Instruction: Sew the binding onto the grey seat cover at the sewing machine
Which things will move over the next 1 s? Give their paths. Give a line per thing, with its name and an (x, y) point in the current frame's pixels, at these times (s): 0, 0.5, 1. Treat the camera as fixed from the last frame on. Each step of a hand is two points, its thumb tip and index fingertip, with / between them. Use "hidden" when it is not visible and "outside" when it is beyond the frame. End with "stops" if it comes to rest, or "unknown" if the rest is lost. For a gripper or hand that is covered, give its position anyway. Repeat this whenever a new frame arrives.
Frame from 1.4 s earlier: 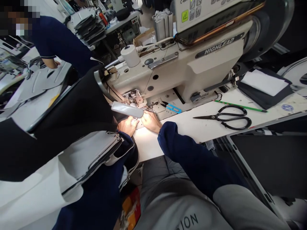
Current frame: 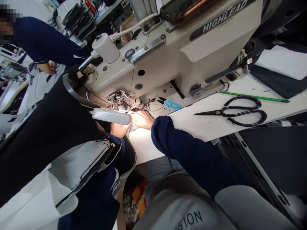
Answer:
right hand: (132, 118)/(131, 119) (133, 118)/(133, 120) (145, 112)/(144, 112)

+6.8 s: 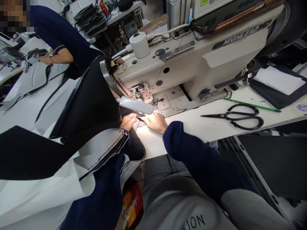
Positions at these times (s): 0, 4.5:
grey and black seat cover: (72, 144) (62, 146)
black and grey fabric panel: (281, 169) (277, 223)
blue thread snips: (143, 119) (178, 112)
left hand: (137, 117)/(139, 118) (113, 183)/(120, 184)
right hand: (143, 117)/(146, 117) outside

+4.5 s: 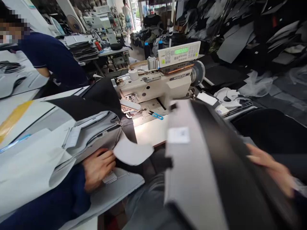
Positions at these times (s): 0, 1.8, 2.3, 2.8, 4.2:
grey and black seat cover: (70, 131) hidden hidden (69, 155) (72, 151)
black and grey fabric panel: (213, 169) (130, 172) (120, 167) (134, 149) (128, 148)
right hand: (231, 157)/(216, 145) (138, 139)/(137, 138) (128, 148)/(128, 142) (126, 145)/(126, 145) (128, 147)/(126, 144)

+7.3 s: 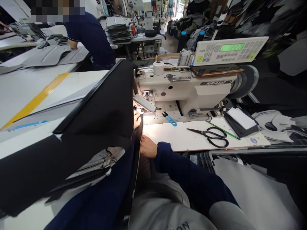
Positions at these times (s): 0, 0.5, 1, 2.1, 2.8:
grey and black seat cover: (86, 137) (82, 134) (68, 137) (83, 136) (78, 135)
black and grey fabric panel: (134, 157) (135, 155) (132, 123) (135, 122) (130, 121)
right hand: (137, 150)/(139, 151) (139, 144)/(142, 146) (138, 144)/(140, 145) (140, 136)/(140, 136) (138, 125)/(137, 120)

